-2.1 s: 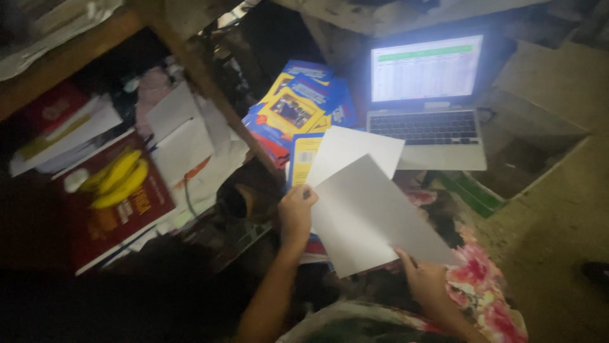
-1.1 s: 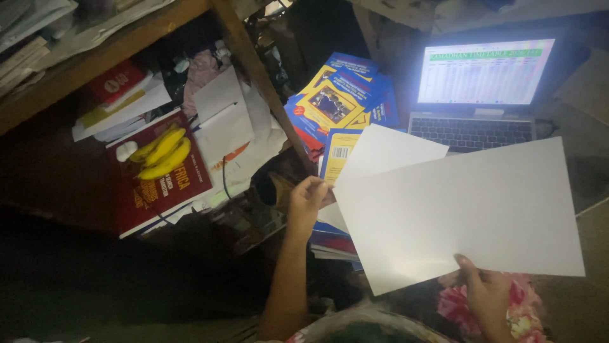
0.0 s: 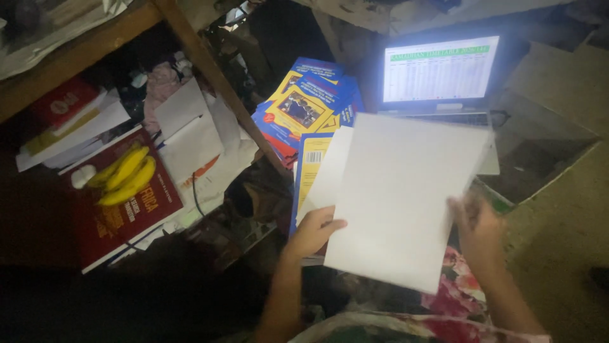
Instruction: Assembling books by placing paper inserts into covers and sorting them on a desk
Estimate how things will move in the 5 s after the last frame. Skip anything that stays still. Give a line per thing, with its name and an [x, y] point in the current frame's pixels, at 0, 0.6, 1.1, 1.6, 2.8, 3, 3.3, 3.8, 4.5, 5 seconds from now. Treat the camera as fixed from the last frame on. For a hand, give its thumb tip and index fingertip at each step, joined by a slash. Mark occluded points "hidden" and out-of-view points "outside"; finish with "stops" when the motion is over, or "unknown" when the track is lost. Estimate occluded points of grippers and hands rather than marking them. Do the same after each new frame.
white paper sheet: [404, 198] [349, 163] [350, 161] [349, 159] [351, 164] stops
left hand: [345, 222]/[341, 225] [323, 196]/[310, 183] [337, 199]/[333, 187] [339, 201]/[334, 189] stops
right hand: [453, 200]/[461, 203] [357, 221]/[349, 211] [348, 215]/[344, 211] [340, 212]/[340, 212] [344, 216]/[340, 211] [344, 217]/[341, 213] [352, 219]/[348, 215] [342, 214]/[340, 210] [345, 219]/[342, 213] [346, 219]/[343, 214]

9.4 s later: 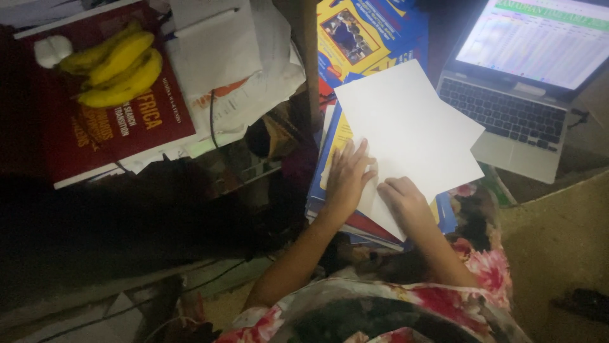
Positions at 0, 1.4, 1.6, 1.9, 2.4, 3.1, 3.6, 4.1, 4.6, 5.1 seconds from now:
left hand: [375, 172]/[374, 161] [388, 197]/[377, 159] [395, 203]/[378, 159] [384, 179]/[379, 156] [387, 186]/[376, 153] stops

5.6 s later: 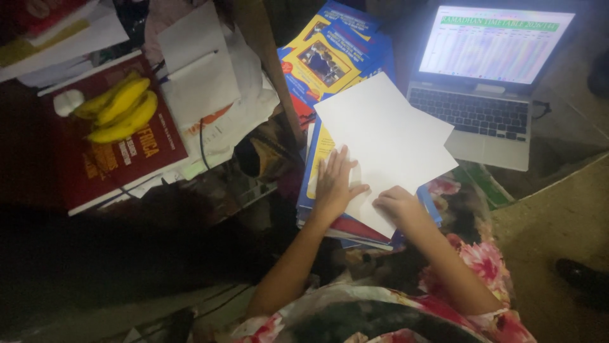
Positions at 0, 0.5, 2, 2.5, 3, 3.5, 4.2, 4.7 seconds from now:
white paper sheet: [384, 137] [383, 139] [382, 139] [382, 137] [383, 138] [381, 138] [372, 134] [371, 131]
left hand: [367, 186]/[356, 163] [368, 188]/[354, 163] [368, 189]/[355, 164] [366, 187]/[354, 163] [366, 186]/[354, 163] [366, 188]/[353, 163] [375, 185]/[373, 166] [374, 187]/[372, 165]

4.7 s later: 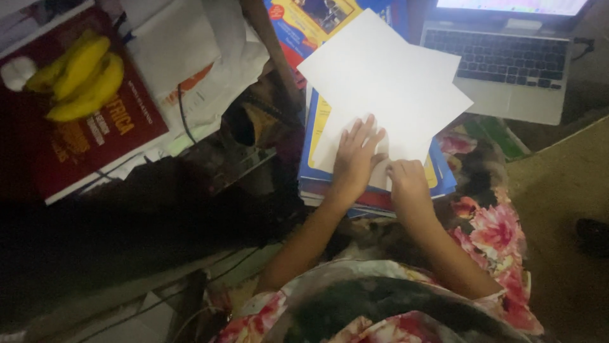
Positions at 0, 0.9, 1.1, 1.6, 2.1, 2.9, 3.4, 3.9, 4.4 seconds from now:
right hand: [388, 170]/[389, 172] [387, 171]/[386, 170] [388, 172]/[386, 170] [392, 172]/[388, 172] [396, 170]/[393, 168] [388, 176]/[393, 175] [388, 178]/[394, 174] [401, 173]/[402, 169] [390, 169]/[390, 166]

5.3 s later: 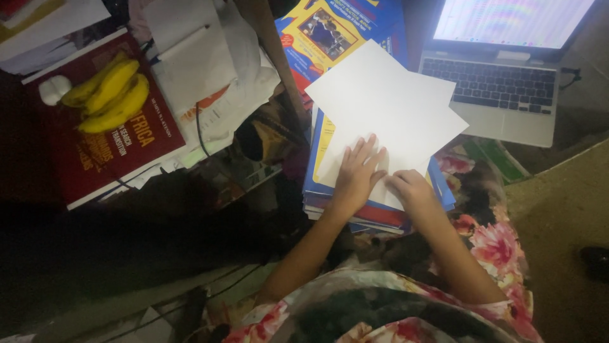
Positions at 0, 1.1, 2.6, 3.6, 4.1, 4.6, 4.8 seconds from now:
right hand: [387, 187]/[385, 184] [393, 191]/[385, 184] [399, 190]/[387, 187] [397, 193]/[388, 188] [395, 189]/[384, 184] [392, 191]/[384, 187] [396, 195]/[386, 191]

